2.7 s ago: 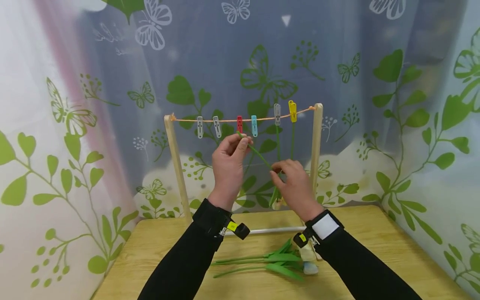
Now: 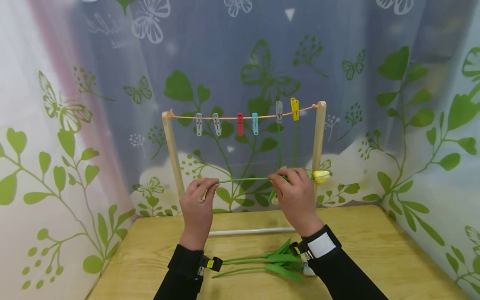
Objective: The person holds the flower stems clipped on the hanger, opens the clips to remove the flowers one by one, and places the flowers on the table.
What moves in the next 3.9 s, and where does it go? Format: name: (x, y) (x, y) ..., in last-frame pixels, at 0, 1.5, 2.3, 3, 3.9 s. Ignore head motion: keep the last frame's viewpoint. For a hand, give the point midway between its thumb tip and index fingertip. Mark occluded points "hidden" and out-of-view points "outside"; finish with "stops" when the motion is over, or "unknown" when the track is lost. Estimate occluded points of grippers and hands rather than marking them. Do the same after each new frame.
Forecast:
yellow tulip: (265, 178) (264, 191) (264, 193) (264, 196) (265, 199)
left hand: (220, 182) (220, 193) (219, 195) (219, 196) (222, 199)
right hand: (269, 177) (269, 190) (267, 192) (267, 195) (268, 198)

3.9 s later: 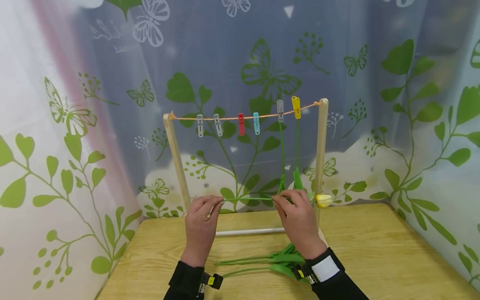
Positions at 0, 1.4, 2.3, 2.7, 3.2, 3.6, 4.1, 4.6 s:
yellow tulip: (269, 199) (272, 205) (269, 213) (268, 218) (267, 228) (265, 230) (265, 235) (264, 243)
left hand: (225, 199) (227, 206) (229, 216) (229, 220) (229, 227) (229, 232) (230, 238) (228, 242)
right hand: (272, 198) (274, 203) (272, 212) (271, 216) (271, 223) (270, 227) (269, 232) (268, 238)

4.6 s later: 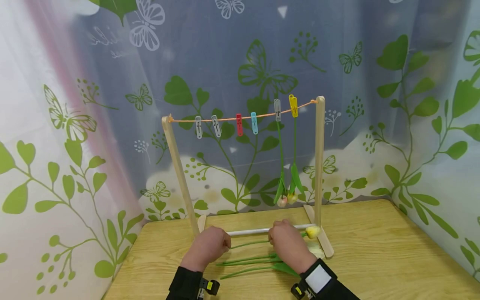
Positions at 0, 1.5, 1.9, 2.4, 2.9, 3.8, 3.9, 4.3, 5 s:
yellow tulip: (265, 242) (263, 252) (264, 252) (264, 252) (280, 243) stops
left hand: (230, 243) (231, 253) stops
right hand: (270, 237) (270, 246) (269, 246) (269, 247) (268, 235) (270, 216) (271, 215) (272, 216) (272, 223)

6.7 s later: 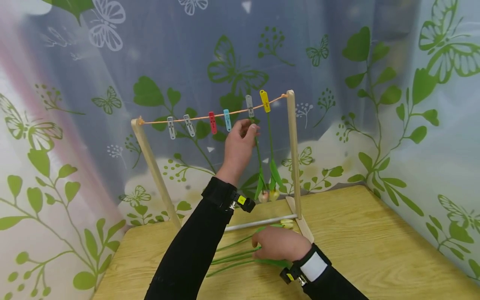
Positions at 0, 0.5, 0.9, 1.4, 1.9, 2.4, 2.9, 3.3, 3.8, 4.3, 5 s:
pink tulip: (259, 160) (261, 161) (260, 162) (261, 164) (260, 165) (259, 165) (257, 168) (256, 170) (256, 170) (257, 171) (258, 176)
gray clothespin: (250, 106) (250, 106) (250, 106) (250, 106) (250, 106) (250, 106) (250, 106) (250, 106) (245, 118) (247, 119) (248, 116)
left hand: (254, 124) (256, 127) (256, 128) (258, 130) (257, 132) (257, 133) (256, 135) (256, 137) (257, 138) (256, 139) (259, 146)
right hand: (252, 249) (255, 248) (262, 232) (272, 173) (277, 127) (271, 105) (253, 99) (248, 108) (245, 115) stops

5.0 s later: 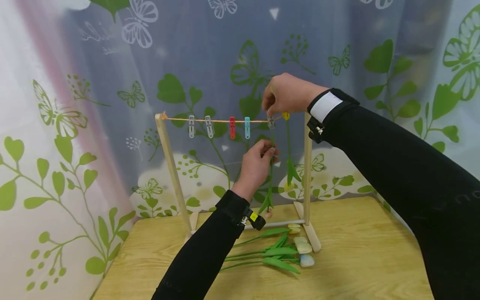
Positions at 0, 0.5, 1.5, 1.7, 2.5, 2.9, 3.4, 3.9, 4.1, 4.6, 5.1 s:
pink tulip: (271, 178) (272, 175) (270, 173) (268, 172) (267, 174) (267, 171) (265, 171) (265, 171) (265, 170) (265, 168) (263, 166)
left hand: (275, 148) (271, 143) (261, 140) (259, 140) (253, 140) (250, 138) (247, 138) (244, 141) (242, 142) (234, 147) (226, 156)
right hand: (265, 116) (262, 115) (261, 124) (263, 135) (265, 167) (264, 178) (264, 181) (267, 180) (267, 179) (269, 175) (270, 171)

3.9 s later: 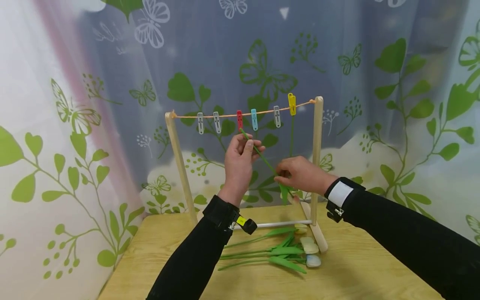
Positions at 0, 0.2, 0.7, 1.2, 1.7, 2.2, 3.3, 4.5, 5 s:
pink tulip: (273, 170) (273, 169) (273, 167) (271, 165) (268, 167) (267, 167) (265, 174) (265, 175) (267, 179)
left hand: (252, 140) (250, 141) (242, 146) (235, 155) (231, 165) (229, 170) (223, 180) (222, 181) (224, 184)

